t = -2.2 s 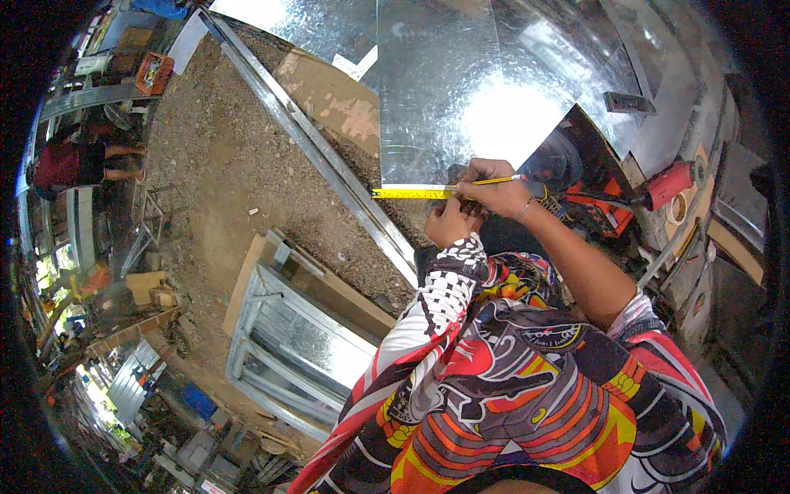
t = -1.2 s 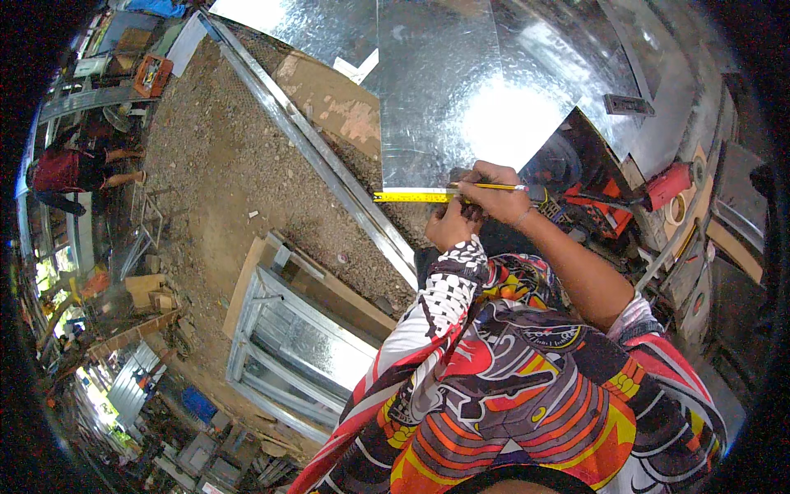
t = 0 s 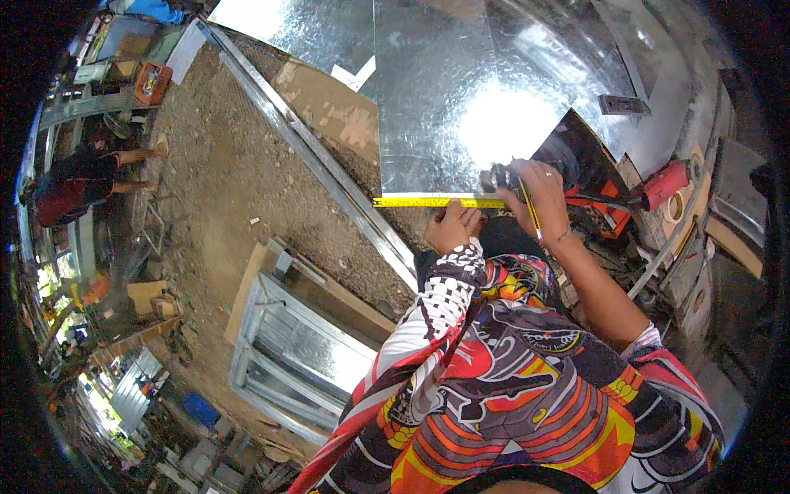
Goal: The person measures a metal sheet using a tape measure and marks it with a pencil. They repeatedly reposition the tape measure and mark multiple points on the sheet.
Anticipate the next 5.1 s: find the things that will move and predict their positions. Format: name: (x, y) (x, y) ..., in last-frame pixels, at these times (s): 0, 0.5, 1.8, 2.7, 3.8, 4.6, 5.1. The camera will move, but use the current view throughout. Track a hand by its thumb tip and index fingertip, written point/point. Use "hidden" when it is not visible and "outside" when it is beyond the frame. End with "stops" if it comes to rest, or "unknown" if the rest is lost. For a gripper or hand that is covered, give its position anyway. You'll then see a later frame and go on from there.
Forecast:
yellow tape measure: (444, 203) (439, 218) (461, 177) (413, 212) (409, 216) (399, 216) (395, 214)
yellow pencil: (530, 207) (527, 273) (550, 244) (541, 206) (539, 208) (543, 208) (537, 206)
left hand: (456, 203)/(456, 205) (450, 223)/(445, 224) (467, 198)/(466, 210) (403, 213)/(397, 212) (442, 216)/(438, 209) (427, 216)/(428, 218) (435, 213)/(434, 207)
right hand: (508, 194)/(512, 169) (499, 258)/(508, 240) (531, 207)/(533, 204) (526, 214)/(517, 207) (521, 218)/(513, 216) (519, 218)/(510, 212) (515, 215)/(507, 211)

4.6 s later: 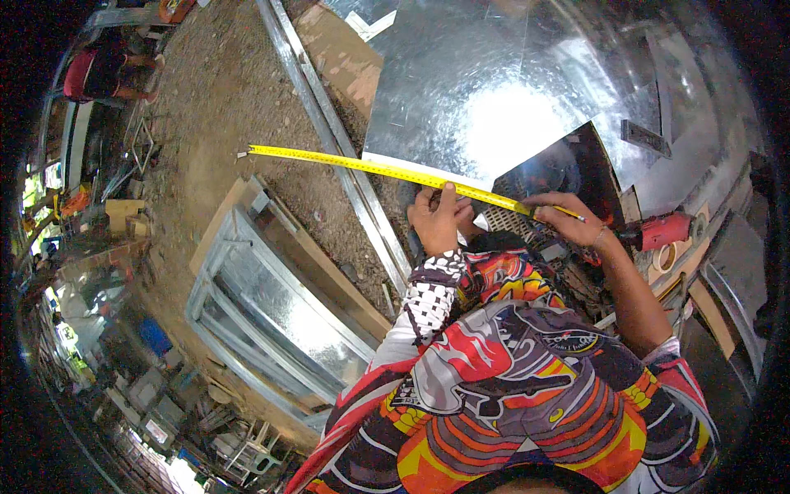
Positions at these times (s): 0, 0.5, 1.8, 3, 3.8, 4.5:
yellow pencil: (565, 211) (558, 207) (563, 210) (563, 209) (537, 210) (514, 227)
right hand: (540, 214)/(530, 204) (534, 209)/(525, 202) (541, 214)/(531, 207) (542, 212)/(533, 206) (502, 208)/(506, 191) (502, 204)/(500, 179)

